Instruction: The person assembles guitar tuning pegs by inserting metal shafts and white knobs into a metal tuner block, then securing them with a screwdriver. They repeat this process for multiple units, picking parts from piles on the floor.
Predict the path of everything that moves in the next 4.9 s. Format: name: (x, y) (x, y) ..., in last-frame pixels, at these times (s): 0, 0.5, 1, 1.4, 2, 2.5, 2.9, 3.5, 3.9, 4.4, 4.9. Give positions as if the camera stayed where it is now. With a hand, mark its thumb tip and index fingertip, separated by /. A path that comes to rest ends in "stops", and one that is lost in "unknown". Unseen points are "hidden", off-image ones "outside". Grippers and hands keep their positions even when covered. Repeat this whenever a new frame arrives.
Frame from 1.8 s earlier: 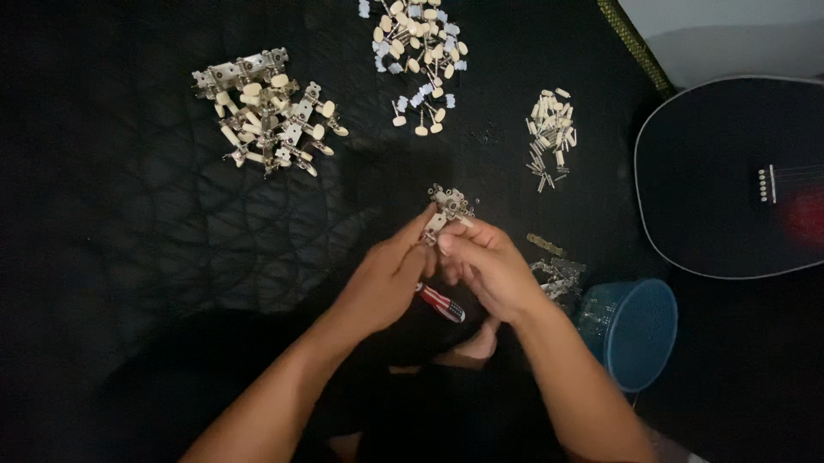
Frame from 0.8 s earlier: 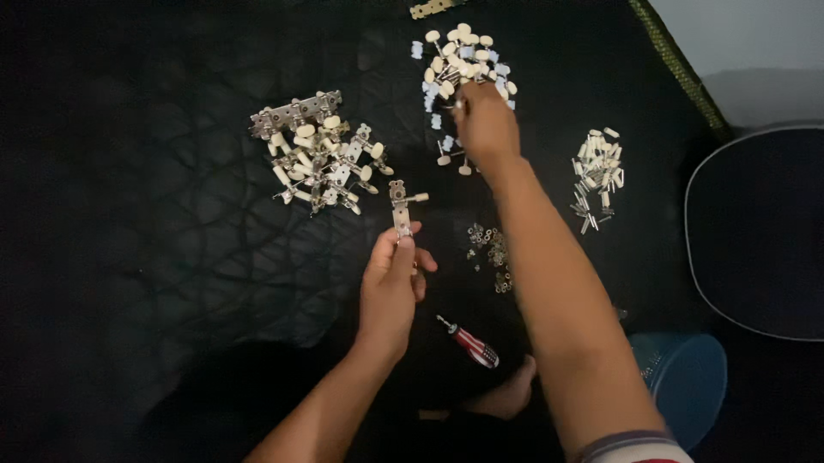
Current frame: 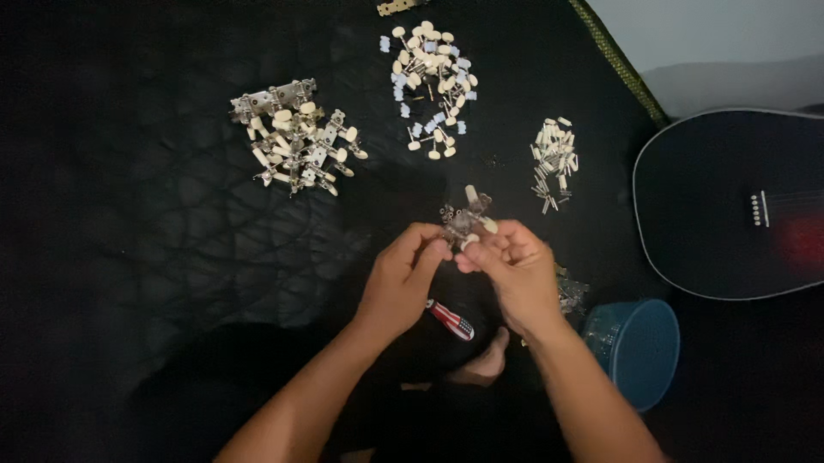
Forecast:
metal tuner plate: (461, 233) (471, 238) (471, 238) (474, 247) (477, 257) (480, 275) (459, 242) (471, 253) (475, 289) (471, 300) (466, 286)
metal shaft with white knob: (469, 240) (467, 255) (468, 255) (471, 262) (471, 275) (470, 290) (454, 260) (465, 277) hidden hidden hidden
left hand: (440, 238)/(450, 241) (452, 241)/(464, 240) (447, 240)/(461, 238) (451, 247)/(464, 248) (452, 260)/(467, 264) (457, 276)/(472, 282) (442, 252)/(460, 258) (458, 261)/(455, 275) (474, 291)/(463, 284) (470, 302)/(454, 296) (447, 274)/(451, 296)
right hand: (469, 248)/(477, 232) (470, 252)/(476, 244) (471, 252)/(474, 248) (472, 259)/(480, 256) (469, 272)/(476, 272) (469, 287)/(474, 281) (456, 266)/(471, 259) (466, 280)/(467, 267) (476, 291)/(472, 283) (468, 303)/(469, 295) (456, 289)/(459, 289)

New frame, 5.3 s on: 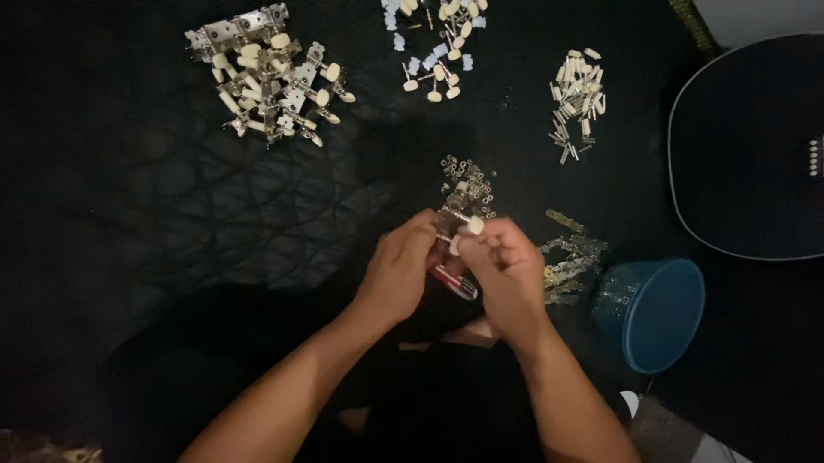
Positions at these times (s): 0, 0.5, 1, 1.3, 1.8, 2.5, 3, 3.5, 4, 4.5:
metal tuner plate: (449, 223) (434, 222) (432, 218) (442, 212) (464, 209) (388, 160) (399, 161) (392, 151) (467, 206) (470, 211)
metal shaft with white knob: (452, 243) (439, 250) (439, 247) (452, 235) (469, 235) (450, 51) hidden hidden hidden hidden
metal shaft with white knob: hidden hidden hidden hidden hidden hidden hidden (481, 77) (467, 223) (467, 228)
left hand: (425, 230)/(440, 259) (418, 232)/(439, 249) (421, 223)/(446, 237) (430, 227)/(442, 228) (447, 224)/(455, 222) (384, 178)/(399, 178) (393, 179)/(402, 189) (381, 169)/(396, 169) (434, 205)/(452, 206) (430, 216)/(445, 218)
right hand: (461, 241)/(465, 234) (434, 250)/(430, 238) (433, 250)/(431, 240) (447, 239)/(445, 223) (457, 236)/(463, 223) (456, 53)/(454, 51) outside (464, 86)/(478, 90) (473, 221)/(475, 214) (469, 223)/(476, 224)

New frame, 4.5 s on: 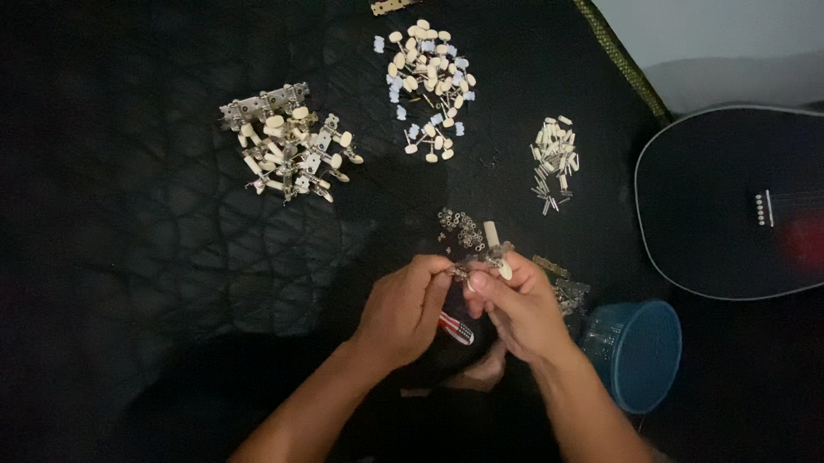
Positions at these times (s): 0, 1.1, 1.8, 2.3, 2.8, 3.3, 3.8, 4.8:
metal tuner plate: (472, 266) (434, 241) (416, 233) (408, 228) (407, 230) (415, 231) (417, 236) (442, 263)
metal shaft with white knob: (469, 280) (437, 263) (419, 255) (413, 249) (410, 252) (424, 249) (422, 256) (440, 282)
left hand: (439, 272)/(451, 273) (426, 248)/(427, 256) (410, 241)/(414, 253) (400, 233)/(406, 247) (399, 236)/(403, 245) (411, 240)/(416, 245) (406, 242)/(412, 249) (435, 265)/(433, 278)
right hand: (471, 276)/(476, 277) (458, 260)/(453, 240) (476, 226)/(477, 223) (491, 154)/(493, 142) (523, 165)/(520, 144) (559, 196)/(558, 186) (559, 190)/(561, 187) (565, 204)/(568, 188)

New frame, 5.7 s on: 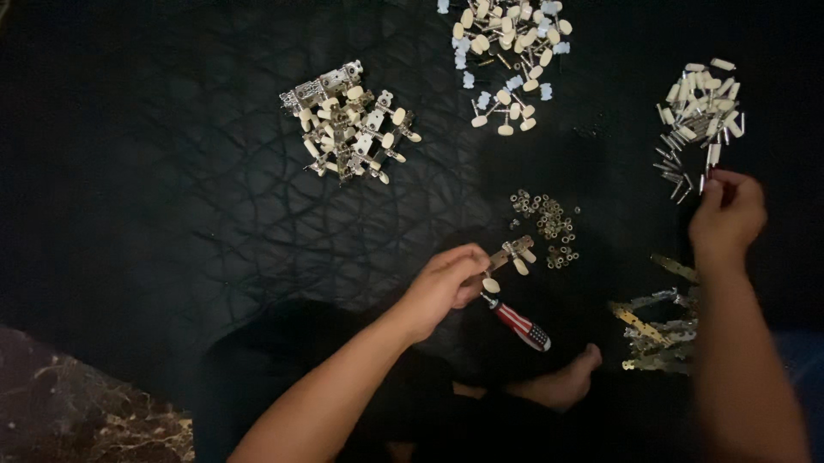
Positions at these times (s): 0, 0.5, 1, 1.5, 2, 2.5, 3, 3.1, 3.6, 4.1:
metal tuner plate: (496, 261) (493, 265) (495, 264) (482, 249) (495, 303) (513, 308) (515, 309) (515, 309) (511, 300) (474, 250)
metal shaft with white knob: (491, 284) (485, 289) (486, 288) (476, 269) (481, 328) (499, 334) (503, 337) (503, 338) (503, 326) (475, 269)
white-sleeved string post: hidden hidden hidden (719, 121) (525, 336) hidden hidden hidden hidden hidden
left hand: (486, 264)/(481, 276) (479, 268)/(486, 269) (482, 266)/(482, 281) (474, 252)/(468, 265) (482, 299)/(500, 282) (495, 304)/(523, 296) (497, 303)/(527, 300) (498, 306)/(530, 300) (496, 297)/(517, 295) (464, 256)/(477, 262)
right hand: (717, 184)/(717, 175) (726, 181)/(732, 173) (713, 139)/(714, 120) (720, 126)/(725, 117) (532, 355)/(542, 331) (536, 316)/(543, 303) (536, 321)/(538, 309) (534, 321)/(535, 311) (522, 301)/(522, 299) (598, 249)/(594, 234)

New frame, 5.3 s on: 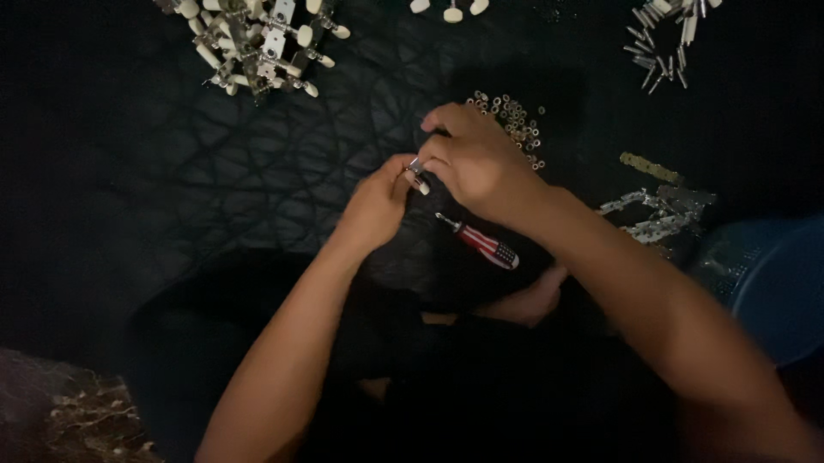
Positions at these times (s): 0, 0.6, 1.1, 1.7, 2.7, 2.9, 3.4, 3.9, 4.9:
flag-patterned screwdriver: (482, 242) (482, 242) (482, 242) (482, 242) (482, 242) (482, 242) (482, 242) (482, 242) (481, 223)
right hand: (423, 164)/(434, 162) (415, 164)/(419, 160) (411, 170)/(422, 167) (547, 27)/(532, 12) (418, 152)/(427, 148) (409, 170)/(413, 168) (408, 170)/(411, 170) (408, 166)/(413, 168) (490, 244)/(478, 212)

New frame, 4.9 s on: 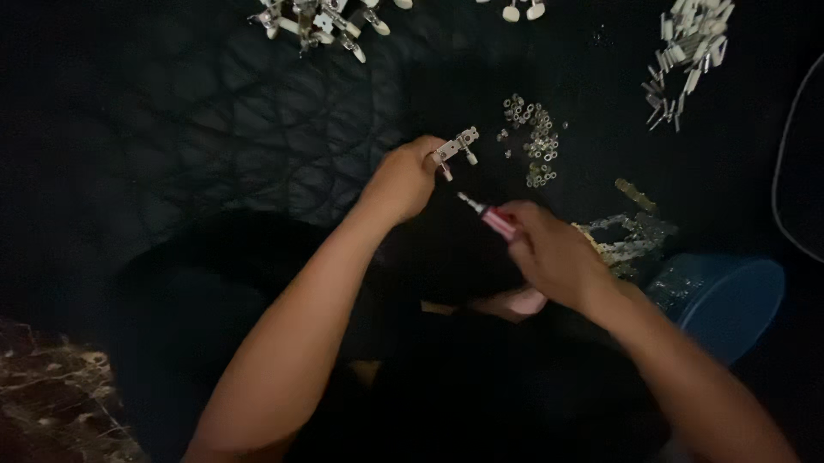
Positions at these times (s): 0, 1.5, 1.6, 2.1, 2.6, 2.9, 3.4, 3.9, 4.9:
metal tuner plate: (447, 150) (447, 152) (448, 154) (470, 155) (487, 338) (503, 382) (461, 276) (489, 334) outside
flag-patterned screwdriver: (497, 221) (481, 190) (482, 188) (499, 217) (520, 417) (517, 442) (505, 382) (494, 402) (501, 442)
metal shaft with white knob: (447, 172) (444, 176) (444, 177) (462, 182) hidden hidden hidden hidden hidden
white-sleeved string post: hidden hidden hidden hidden (457, 313) (468, 367) (442, 261) (454, 311) outside
left hand: (435, 158)/(449, 151) (433, 158)/(448, 150) (433, 160)/(449, 151) (454, 170)/(469, 146) (451, 358)/(486, 320) (458, 405)/(495, 374) (441, 298)/(460, 262) (446, 351)/(478, 322) outside
right hand: (514, 242)/(503, 211) (480, 205)/(479, 184) (480, 203)/(481, 186) (509, 260)/(528, 236) outside outside outside/(523, 407) outside/(516, 429) outside/(552, 453)

